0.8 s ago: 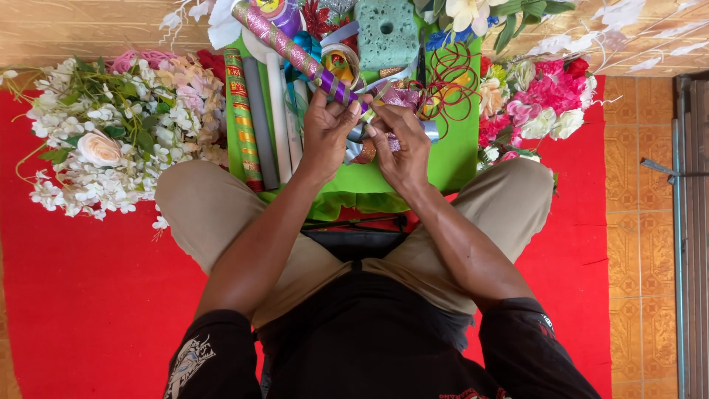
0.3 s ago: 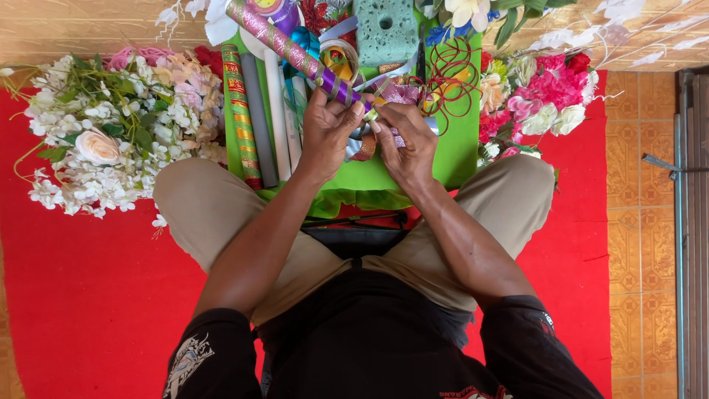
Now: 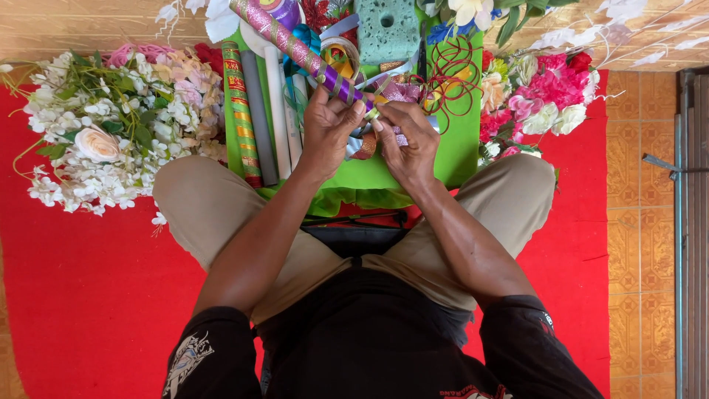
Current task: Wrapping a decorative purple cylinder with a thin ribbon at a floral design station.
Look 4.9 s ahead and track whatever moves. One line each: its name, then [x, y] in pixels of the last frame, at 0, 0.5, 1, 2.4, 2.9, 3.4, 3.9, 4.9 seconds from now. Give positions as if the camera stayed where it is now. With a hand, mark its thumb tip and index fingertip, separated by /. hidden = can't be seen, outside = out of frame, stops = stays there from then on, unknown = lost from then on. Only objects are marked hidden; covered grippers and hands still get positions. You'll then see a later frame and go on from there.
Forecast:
pink and purple decorative cylinder: [305, 59] [312, 62] [307, 68] [293, 96] [289, 111] [292, 122] [293, 120] [297, 116]
left hand: [364, 102]/[353, 79] [368, 108]/[361, 79] [368, 110]/[357, 87] [362, 103]/[356, 95] [361, 110]/[355, 105] [360, 106]/[345, 103] [362, 106]/[347, 106] [368, 109]/[357, 102]
right hand: [380, 119]/[377, 106] [400, 111]/[389, 110] [390, 113]/[380, 109] [382, 116]/[377, 110] [368, 116]/[367, 113] [368, 113]/[364, 112] [374, 112]/[369, 111] [385, 110]/[384, 112]

